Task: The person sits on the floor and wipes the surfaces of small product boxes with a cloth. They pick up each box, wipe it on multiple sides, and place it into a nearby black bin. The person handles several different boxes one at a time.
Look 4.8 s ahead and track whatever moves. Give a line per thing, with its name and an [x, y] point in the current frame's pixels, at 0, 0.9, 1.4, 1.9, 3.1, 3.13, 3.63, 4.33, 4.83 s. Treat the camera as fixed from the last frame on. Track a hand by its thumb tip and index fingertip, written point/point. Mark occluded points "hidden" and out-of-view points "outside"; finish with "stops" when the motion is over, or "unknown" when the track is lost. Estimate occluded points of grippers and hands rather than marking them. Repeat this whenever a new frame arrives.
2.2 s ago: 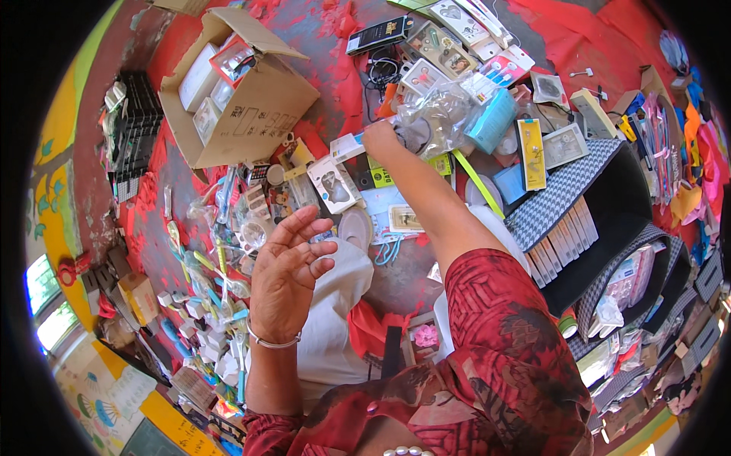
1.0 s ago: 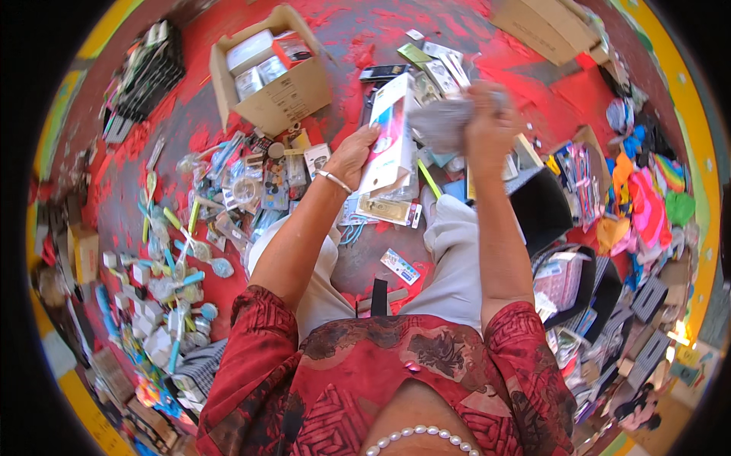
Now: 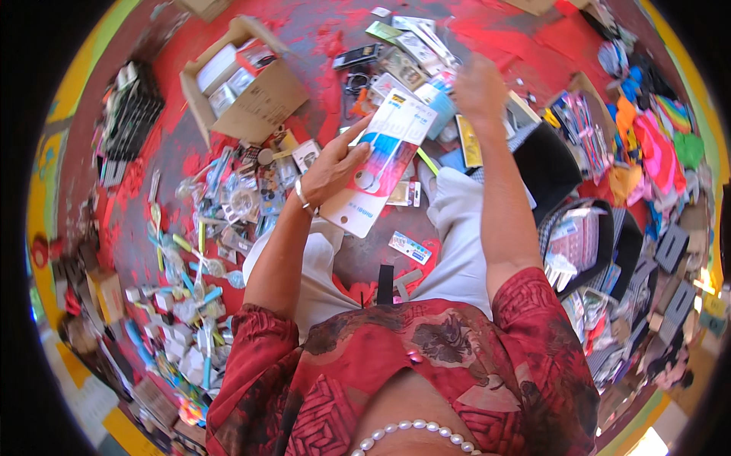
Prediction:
gray cloth: [459, 78] [395, 110] [382, 116] [420, 87] [409, 144] [411, 146] [348, 132] [556, 149] [557, 212]
pink and white earphone box: [379, 162] [322, 69] [323, 115] [355, 142] [363, 125] [363, 127] [304, 113] [552, 93] [535, 165]
left hand: [371, 147]/[373, 121] [288, 98]/[318, 88] [296, 91]/[311, 84] [349, 130]/[355, 94] [371, 162]/[343, 95] [372, 163]/[344, 95] [332, 127]/[303, 103] [283, 117]/[287, 116] [294, 141]/[292, 132]
right hand: [449, 69]/[458, 70] [386, 85]/[402, 74] [370, 104]/[381, 94] [430, 45]/[422, 55] [384, 127]/[356, 92] [384, 124]/[357, 91] [348, 143]/[359, 124] [549, 114]/[563, 109] [544, 185]/[544, 185]

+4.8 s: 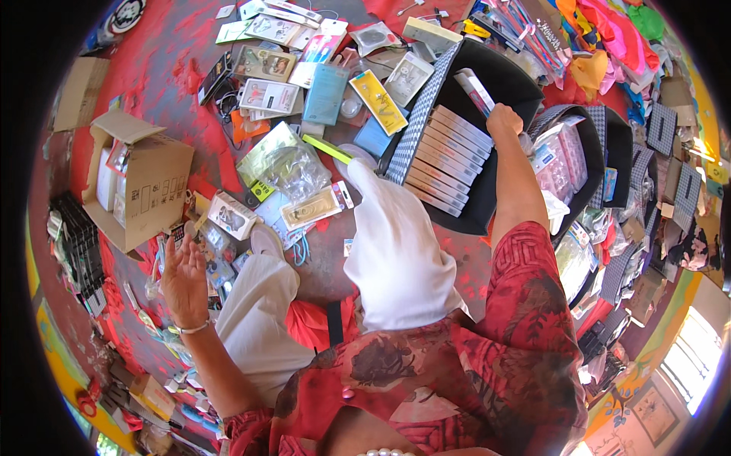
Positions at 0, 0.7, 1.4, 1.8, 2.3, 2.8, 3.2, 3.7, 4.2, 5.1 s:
gray cloth: [523, 141] [515, 127] [418, 110] [354, 107] [325, 98] [314, 116] [295, 139] [265, 235] [333, 65] hidden
pink and white earphone box: [475, 93] [468, 120] hidden hidden hidden hidden hidden hidden hidden hidden
pink and white earphone box: [320, 51] [320, 51] [320, 51] [320, 51] [320, 51] [300, 67] [251, 121] [182, 221] [176, 204] [182, 192]
pink and white earphone box: hidden hidden hidden hidden hidden [284, 14] [284, 14] [284, 14] [284, 14] [301, 117]
light blue box: [324, 95] [324, 95] [322, 92] [334, 109] [328, 96] stops
left hand: [175, 252]/[173, 234] [191, 252]/[184, 241] [201, 255]/[198, 236] [197, 260]/[197, 241] [200, 252]/[201, 234] [207, 251]/[209, 232] [214, 248]/[213, 231] [211, 239]/[213, 230] [206, 229]/[212, 219] [206, 225]/[212, 214]
right hand: [495, 115]/[496, 114] [484, 116]/[488, 112] [321, 103]/[318, 100] [344, 93]/[346, 91] [315, 72]/[328, 70] [306, 88]/[311, 81] [295, 126]/[294, 118] [237, 237]/[231, 227] [317, 43]/[316, 39] [337, 161]/[309, 159]

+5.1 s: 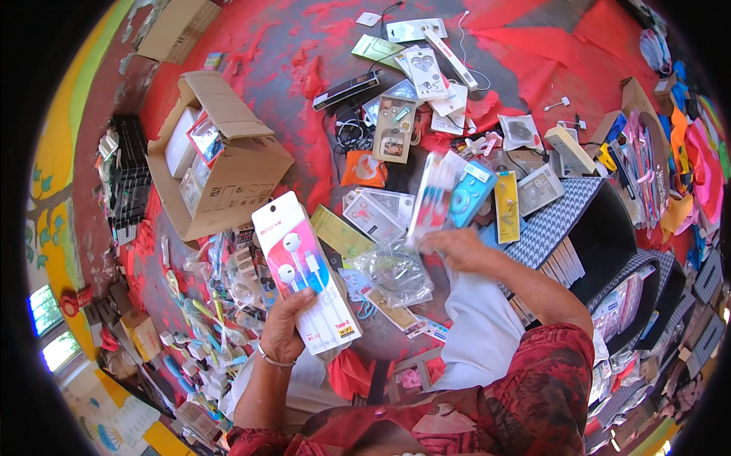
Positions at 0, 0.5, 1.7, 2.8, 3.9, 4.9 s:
gray cloth: hidden hidden hidden [427, 123] [432, 214] [472, 144]
pink and white earphone box: [303, 271] [302, 261] [295, 261] [296, 246] [298, 258] [297, 248]
pink and white earphone box: [434, 199] [413, 263] stops
pink and white earphone box: [450, 57] [450, 57] [475, 59] [469, 69] [469, 69] [507, 89]
pink and white earphone box: hidden hidden hidden hidden [402, 154] [401, 220]
white box with heart design: [426, 73] [426, 73] [426, 73] [410, 78] [373, 100] [373, 100]
left hand: [308, 292]/[314, 276] [306, 286]/[312, 270] [295, 283]/[301, 273] [296, 269]/[302, 261] [295, 279]/[301, 272] [291, 272]/[296, 263]
right hand: [447, 254]/[422, 241] [477, 97]/[479, 88] [459, 82]/[473, 91] [420, 104]/[430, 96] [425, 202]/[427, 193] [476, 112]/[481, 109]

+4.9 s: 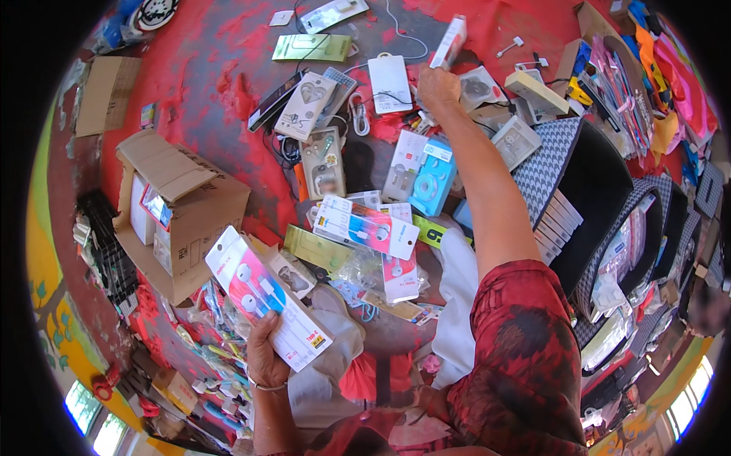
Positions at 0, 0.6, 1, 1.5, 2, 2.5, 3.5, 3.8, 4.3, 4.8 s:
gray cloth: [427, 114] [417, 262] [515, 140] [535, 117] [494, 173] [503, 130] [440, 171] [440, 171] [427, 174] [309, 418]
pink and white earphone box: [265, 296] [278, 314] [283, 316] [283, 316] [285, 312] [287, 302] [285, 309] [284, 309] [284, 312] [278, 348]
pink and white earphone box: [448, 46] [347, 272] stops
cream box with clear window: [515, 142] [515, 142] [507, 151] [502, 111] [449, 215] stops
pale yellow window box: [537, 92] [537, 92] [537, 92] [537, 92] [537, 92] [535, 97] [385, 184] stops
left hand: [272, 315]/[275, 302] [283, 332]/[287, 318] [288, 334]/[291, 321] [289, 335]/[292, 320] [292, 330]/[294, 315] [293, 320]/[296, 307] [286, 326]/[294, 313] [288, 327]/[292, 312] [289, 330]/[292, 315] [278, 372]/[292, 335]
right hand: [421, 79]/[426, 74] [392, 245]/[381, 241] [514, 121]/[517, 114] [525, 108]/[525, 104] [478, 150]/[489, 144] [514, 95]/[520, 80] [396, 203]/[381, 191] [402, 202]/[383, 185] [408, 134]/[409, 131] [301, 409]/[286, 376]

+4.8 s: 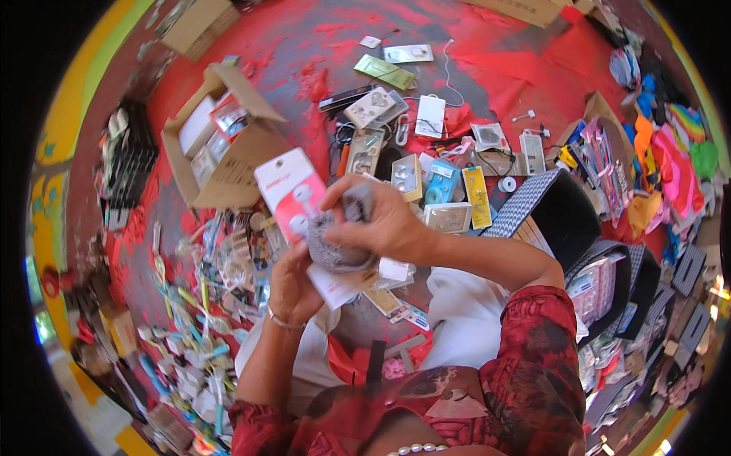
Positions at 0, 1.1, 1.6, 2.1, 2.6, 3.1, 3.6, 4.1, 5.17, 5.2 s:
gray cloth: [339, 237] [298, 322] [443, 171] [372, 261] [402, 224] [342, 261] [419, 263] [299, 279] [405, 234] [395, 259]
pink and white earphone box: [311, 222] [273, 224] [322, 229] [352, 248] [272, 203] [324, 199] [348, 280] [311, 230] [291, 224] [287, 222]
left hand: [301, 240]/[324, 221] [232, 226]/[278, 202] [331, 267]/[335, 239] [330, 256]/[340, 226] [274, 235]/[261, 210] [319, 251]/[305, 215] [295, 284]/[373, 273] [274, 223]/[336, 213] [277, 227]/[295, 224] [271, 222]/[286, 221]
right hand: [332, 236]/[332, 209] [301, 323]/[291, 312] [446, 138]/[448, 136] [356, 252]/[356, 234] [387, 173]/[389, 181] [320, 212]/[348, 203] [373, 226]/[371, 197] [284, 267]/[282, 245] [372, 187]/[386, 187] [357, 210]/[371, 208]

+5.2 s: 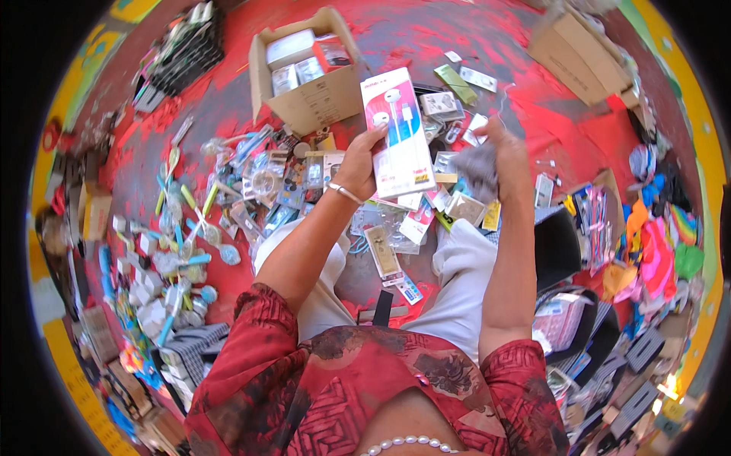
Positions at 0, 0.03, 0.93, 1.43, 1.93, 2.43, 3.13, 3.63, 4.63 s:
gray cloth: [477, 169] [465, 183] [387, 170] [460, 166] [414, 146] [414, 178] hidden hidden [515, 279]
pink and white earphone box: [397, 132] [393, 130] [392, 114] [391, 137] [359, 129] [377, 109] [557, 229] [523, 244] [524, 249]
left hand: [386, 129]/[398, 134] [381, 124]/[391, 130] [376, 120]/[398, 135] [361, 115]/[403, 120] [340, 105]/[385, 109] [343, 109]/[359, 91] [376, 160]/[388, 167] [383, 176]/[387, 182] [384, 181]/[389, 187]
right hand: [476, 128]/[475, 138] [462, 136]/[459, 147] [380, 171]/[385, 157] [472, 118]/[465, 137] [403, 137]/[420, 136] [402, 144]/[394, 134] [557, 246]/[559, 248] [528, 256]/[528, 255] [528, 258]/[530, 254]

